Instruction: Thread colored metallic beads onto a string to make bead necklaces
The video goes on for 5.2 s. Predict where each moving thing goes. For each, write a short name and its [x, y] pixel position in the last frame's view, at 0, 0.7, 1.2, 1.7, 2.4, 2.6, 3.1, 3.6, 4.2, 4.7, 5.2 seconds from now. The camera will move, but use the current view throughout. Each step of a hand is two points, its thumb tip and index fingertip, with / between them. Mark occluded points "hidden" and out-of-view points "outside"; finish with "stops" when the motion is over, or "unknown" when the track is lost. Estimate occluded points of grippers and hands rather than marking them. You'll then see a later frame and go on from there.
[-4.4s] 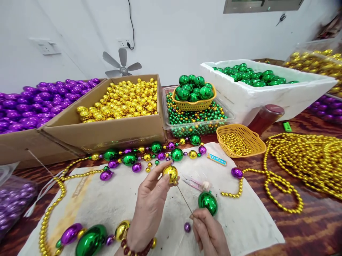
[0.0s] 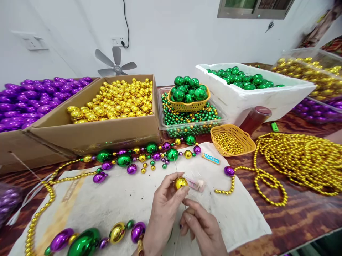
large gold bead: [181, 186] [208, 200] [203, 208] [203, 210] [223, 215] [227, 221] [226, 209] [201, 208] [199, 212] [192, 214] [190, 214]
small green bead: [165, 166] [174, 168] [181, 170] [183, 174] [226, 207] [231, 212] [229, 198] [198, 195] [196, 200] [188, 203] [187, 202]
large purple bead: [229, 171] [229, 171] [229, 171] [229, 171] [229, 171] [233, 171] [215, 164] [178, 166] [176, 168] [174, 164] [172, 163]
long threading needle: [178, 179] [204, 188] [197, 199] [196, 200] [221, 197] [228, 203] [225, 187] [194, 190] [192, 193] [184, 196] [183, 196]
left hand: [187, 187]/[185, 176] [166, 167]/[168, 164] [178, 168]/[182, 166] [180, 172]/[185, 167] [213, 169]/[216, 168] [234, 172]/[238, 168] [223, 160]/[219, 157] [181, 163]/[182, 159] [180, 171]/[179, 160] [173, 162]/[174, 155] [171, 159]/[173, 155]
right hand: [189, 213]/[181, 204] [213, 211]/[211, 222] [212, 220]/[210, 230] [215, 224]/[210, 233] [226, 219]/[224, 227] [231, 227]/[227, 235] [230, 221]/[226, 228] [212, 224]/[206, 229] [209, 227]/[204, 234] [202, 229]/[197, 237] [201, 229]/[195, 236]

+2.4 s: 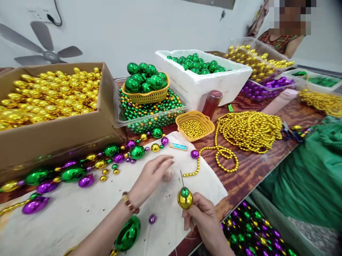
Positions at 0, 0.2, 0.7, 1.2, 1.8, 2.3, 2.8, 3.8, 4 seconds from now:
large gold bead: [185, 200] [189, 204] [187, 193] [165, 201] [163, 205] [156, 211] [155, 211] [151, 210] [153, 202]
small green bead: [185, 192] [190, 195] [188, 183] [159, 190] [157, 196] [149, 202] [148, 202] [145, 200] [146, 195]
large purple bead: [194, 154] [197, 155] [179, 154] [137, 166] [134, 169] [131, 166] [129, 165] [137, 179] [134, 180]
long threading needle: [183, 183] [190, 187] [187, 173] [158, 186] [156, 189] [148, 195] [146, 195] [146, 193] [146, 190]
left hand: [171, 160]/[177, 158] [195, 157]/[199, 152] [181, 149]/[180, 146] [133, 164]/[135, 159] [133, 172]/[131, 160] [120, 165]/[125, 157] [119, 163]/[123, 157] [131, 183]/[129, 170] [129, 184]/[127, 171]
right hand: [187, 203]/[186, 210] [191, 209]/[189, 216] [190, 204]/[188, 210] [174, 212]/[171, 219] [172, 217]/[169, 224] [166, 221]/[162, 230] [164, 221]/[160, 231] [158, 220]/[154, 230] [160, 212]/[155, 220]

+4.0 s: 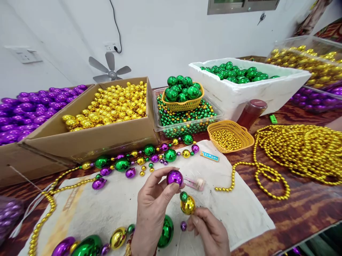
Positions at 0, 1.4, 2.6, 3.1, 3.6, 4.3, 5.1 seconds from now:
large gold bead: [188, 205] [184, 210] [187, 204] [186, 210] [190, 207] [195, 204] [200, 205]
small green bead: [184, 196] [179, 200] [183, 193] [182, 199] [186, 198] [192, 196] [194, 194]
large purple bead: [174, 179] [165, 177] [173, 172] [169, 173] [177, 182] [186, 186] [185, 182]
small gold bead: [152, 170] [152, 170] [152, 170] [152, 170] [152, 170] [152, 170] [169, 168]
long threading needle: [182, 192] [175, 193] [181, 187] [179, 193] [184, 192] [190, 191] [192, 191]
left hand: [175, 182]/[172, 169] [171, 177]/[166, 169] [171, 176]/[170, 163] [173, 177]/[169, 163] [178, 184]/[174, 172] [150, 174]/[155, 169] [167, 166]/[172, 163]

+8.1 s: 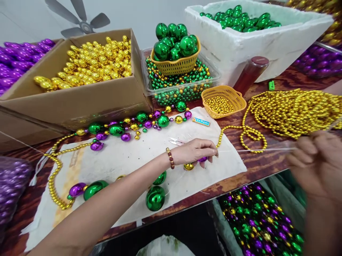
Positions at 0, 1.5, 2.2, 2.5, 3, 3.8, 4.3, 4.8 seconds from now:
large gold bead: [189, 166] hidden [181, 172] stops
large purple bead: [203, 158] hidden [191, 159] stops
large green oval bead: [160, 177] [160, 177] [150, 176] [152, 154] [178, 125] [181, 124] [192, 132] [200, 136]
long threading needle: [331, 127] hidden [225, 127] [211, 139] [196, 152] [198, 153] [201, 155] [202, 148]
partly strung bead necklace: [121, 179] [123, 189] stops
left hand: [219, 153]/[219, 159] [205, 161]/[204, 162] [155, 179]/[151, 165] [155, 158]/[151, 138] [171, 120]/[179, 122] [175, 123]/[177, 114] [184, 136]/[187, 118] [194, 137]/[198, 123]

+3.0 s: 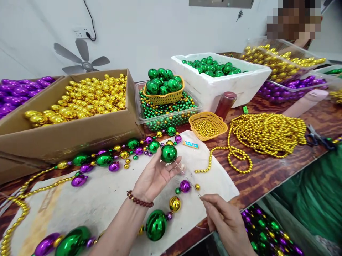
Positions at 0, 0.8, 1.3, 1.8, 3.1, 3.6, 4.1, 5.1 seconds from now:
large green oval bead: [169, 154] [171, 153] [181, 161] [189, 164] [201, 172] [200, 172] [200, 173] [202, 183]
small purple bead: hidden hidden hidden hidden [149, 155] [149, 155] [164, 154] [176, 156]
long threading needle: [188, 180] [190, 180] [193, 182] [194, 175] [196, 162] [196, 161] [193, 162] [191, 173]
left hand: [162, 149]/[170, 149] [166, 153]/[168, 143] [174, 165]/[176, 148] [184, 165]/[187, 151] [136, 160]/[134, 157] [150, 158]/[149, 155] [165, 155]/[163, 155] [176, 156]/[180, 149]
right hand: [206, 203]/[200, 202] [203, 197]/[197, 199] [201, 189]/[195, 193] [201, 187]/[196, 184] [206, 182]/[205, 187] [206, 182]/[204, 187] [208, 180]/[207, 187] [213, 192]/[215, 202]

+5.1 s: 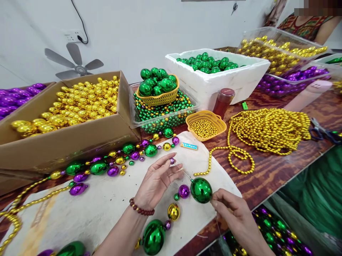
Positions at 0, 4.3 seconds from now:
large green oval bead: [201, 190] [193, 164]
small purple bead: [172, 161] [183, 163]
left hand: [172, 162]/[176, 154] [171, 175]/[173, 170]

